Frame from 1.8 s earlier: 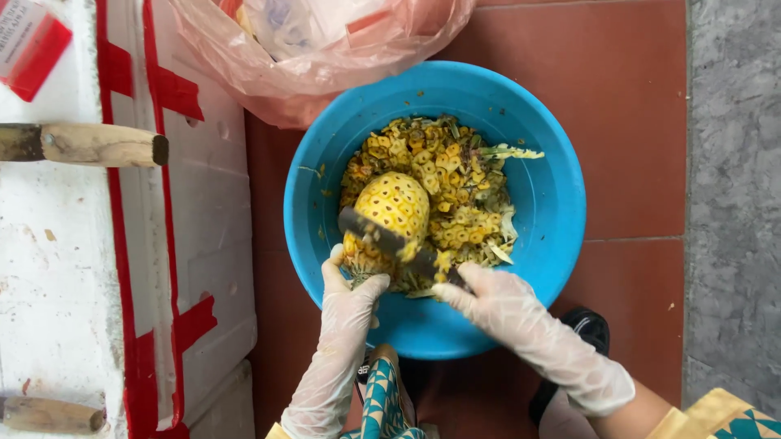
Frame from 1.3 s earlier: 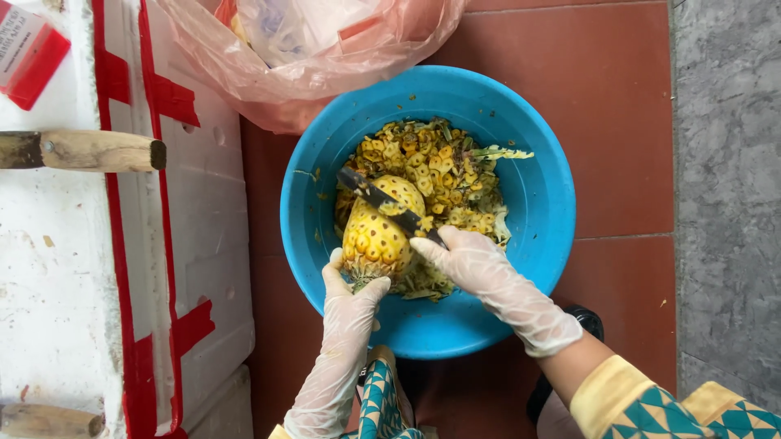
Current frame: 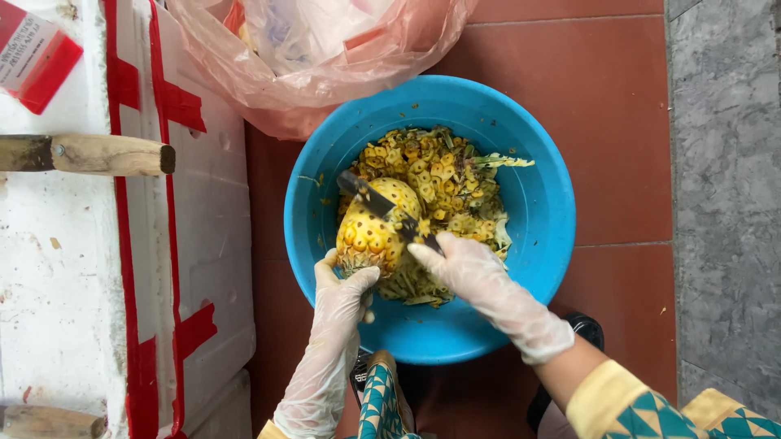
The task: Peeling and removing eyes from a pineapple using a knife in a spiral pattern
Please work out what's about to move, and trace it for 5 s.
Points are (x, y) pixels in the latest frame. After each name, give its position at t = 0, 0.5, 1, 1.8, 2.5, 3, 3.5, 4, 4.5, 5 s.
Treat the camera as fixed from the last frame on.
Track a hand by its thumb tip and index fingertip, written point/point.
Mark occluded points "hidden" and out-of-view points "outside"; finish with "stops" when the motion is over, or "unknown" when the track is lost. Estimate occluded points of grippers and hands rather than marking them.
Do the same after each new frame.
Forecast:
black-bladed knife: (408, 227) (406, 186) (436, 213) (452, 221) (430, 207) (407, 245) (414, 225) (415, 208) (416, 202) (422, 197)
left hand: (376, 269)/(342, 255) (379, 270)/(345, 254) (380, 270)/(357, 258) (384, 285)/(330, 231) (385, 288)/(335, 228) (386, 285)/(337, 227) (384, 289)/(335, 229) (384, 291)/(336, 232) (377, 289)/(329, 231) (375, 291)/(331, 233)
right hand: (412, 244)/(437, 261) (409, 199)/(433, 213) (445, 246)/(471, 257) (462, 225)/(465, 265) (440, 226)/(458, 261) (419, 271)/(452, 279) (422, 250)/(452, 263) (424, 232)/(449, 247) (426, 223)/(448, 236) (424, 211)/(439, 248)

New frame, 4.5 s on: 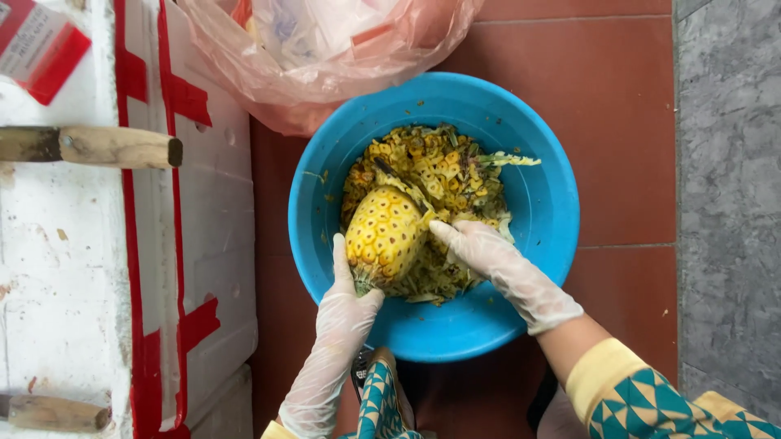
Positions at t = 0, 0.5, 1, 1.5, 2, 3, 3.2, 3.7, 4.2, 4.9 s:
black-bladed knife: (422, 204) (428, 198) (423, 268) (449, 215) (416, 218) (419, 199) (434, 218) (446, 196) (436, 200) (414, 209)
left hand: (382, 290)/(335, 231) (381, 292)/(337, 233) (391, 288)/(343, 227) (396, 291)/(346, 230) (397, 292)/(345, 229) (388, 301)/(345, 240) (387, 302)/(346, 242) (386, 304)/(346, 243) (384, 305)/(344, 241) (389, 294)/(340, 237)
right hand: (432, 224)/(454, 238) (430, 212)/(444, 249) (444, 294)/(465, 294) (450, 229)/(462, 267) (425, 238)/(449, 252) (432, 211)/(454, 234) (448, 235)/(471, 267) (450, 208)/(462, 253) (439, 205)/(458, 242) (423, 230)/(452, 241)

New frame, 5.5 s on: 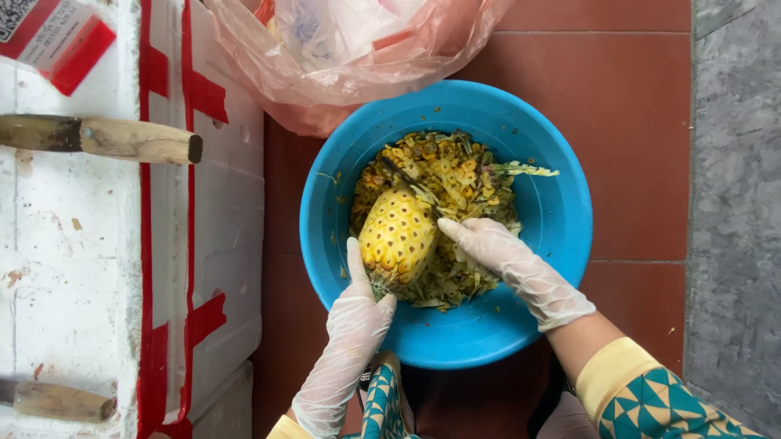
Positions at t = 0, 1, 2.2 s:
black-bladed knife: (431, 205) (440, 224) (431, 211)
left hand: (393, 296)/(348, 237) (402, 293)/(350, 244) (393, 287)/(351, 255)
right hand: (441, 219)/(459, 228) (458, 242)/(477, 250) (443, 225)/(463, 238)

